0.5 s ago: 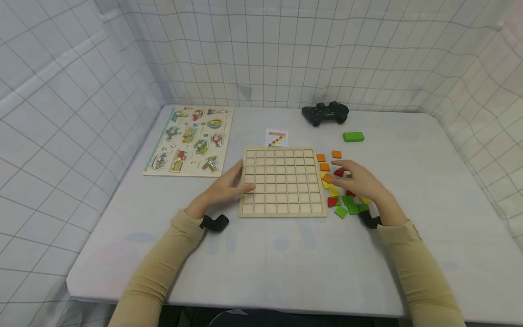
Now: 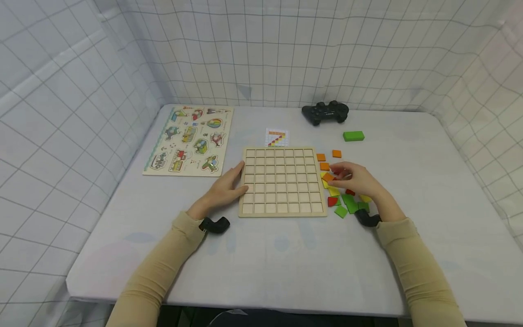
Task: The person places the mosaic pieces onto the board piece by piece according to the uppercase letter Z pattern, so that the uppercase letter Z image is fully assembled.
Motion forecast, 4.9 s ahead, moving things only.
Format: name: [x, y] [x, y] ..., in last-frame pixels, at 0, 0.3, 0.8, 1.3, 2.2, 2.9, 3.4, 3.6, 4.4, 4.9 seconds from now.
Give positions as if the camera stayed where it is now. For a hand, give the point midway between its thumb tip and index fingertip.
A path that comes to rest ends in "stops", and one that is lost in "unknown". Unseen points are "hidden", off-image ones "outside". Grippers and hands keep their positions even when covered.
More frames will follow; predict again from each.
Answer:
orange square tile: [328, 177] [328, 177] [327, 176] [328, 176] [296, 155] [263, 151] [262, 156] [261, 160] stops
right hand: [320, 176] [319, 178] [319, 178] [320, 179] [288, 153] [258, 150] [254, 154] [253, 159] [251, 162] [284, 140]

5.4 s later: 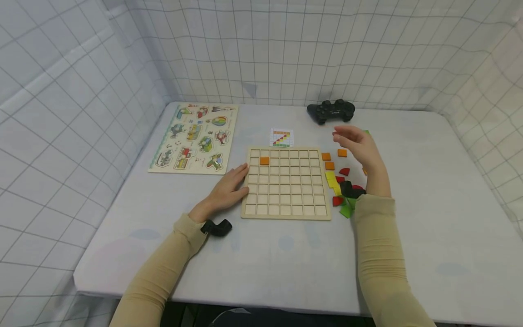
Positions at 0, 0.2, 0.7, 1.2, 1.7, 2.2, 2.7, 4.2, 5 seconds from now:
orange square tile: [329, 165] [329, 165] [329, 165] [329, 165] [329, 165] [330, 165] [329, 166] [278, 158] [275, 160]
right hand: [325, 133] [326, 136] [322, 147] [324, 154] [324, 159] [322, 162] [322, 164] [271, 153] [267, 155]

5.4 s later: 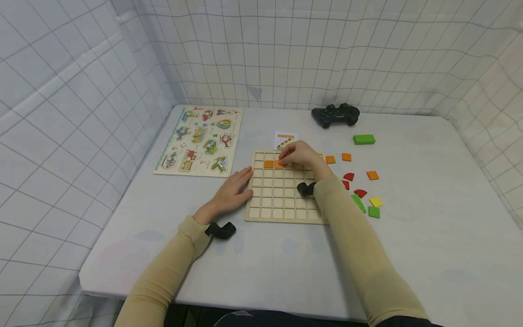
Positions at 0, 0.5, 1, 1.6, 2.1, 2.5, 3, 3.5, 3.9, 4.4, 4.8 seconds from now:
right hand: [271, 160] [280, 154] [311, 145] [323, 149] [324, 151] [324, 154] [323, 156] stops

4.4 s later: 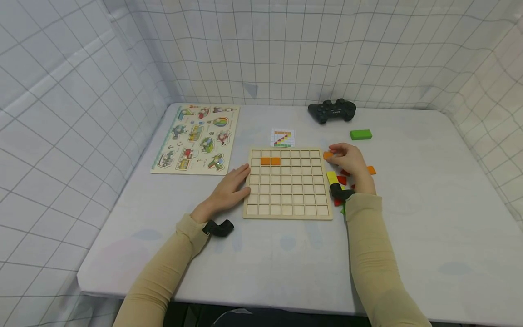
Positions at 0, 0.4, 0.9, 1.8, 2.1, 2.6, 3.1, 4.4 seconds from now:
orange square tile: [328, 155] [330, 155] [329, 152] [284, 156] [286, 159] stops
right hand: [320, 153] [319, 154] [320, 151] [278, 154] [278, 155] [278, 157] [298, 141] [332, 139]

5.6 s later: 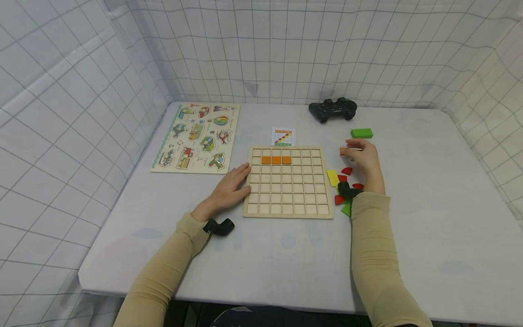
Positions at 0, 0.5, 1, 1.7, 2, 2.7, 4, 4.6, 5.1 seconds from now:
orange square tile: [344, 151] [344, 151] [344, 151] [342, 152] [342, 150] [325, 143] [297, 159] stops
right hand: [336, 145] [336, 148] [336, 150] [334, 152] [333, 152] [320, 142] [290, 157] [301, 150] [328, 141]

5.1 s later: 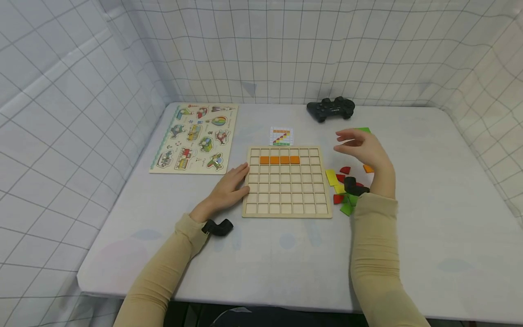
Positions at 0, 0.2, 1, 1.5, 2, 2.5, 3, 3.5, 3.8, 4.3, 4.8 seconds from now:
orange square tile: [369, 169] [369, 169] [369, 169] [369, 169] [369, 169] [369, 169] [368, 166] [368, 163] [364, 160] [336, 148] [311, 151]
right hand: [326, 141] [334, 140] [350, 147] [356, 151] [357, 155] [356, 160] [358, 162] [357, 160] [354, 160] [329, 147] [304, 148]

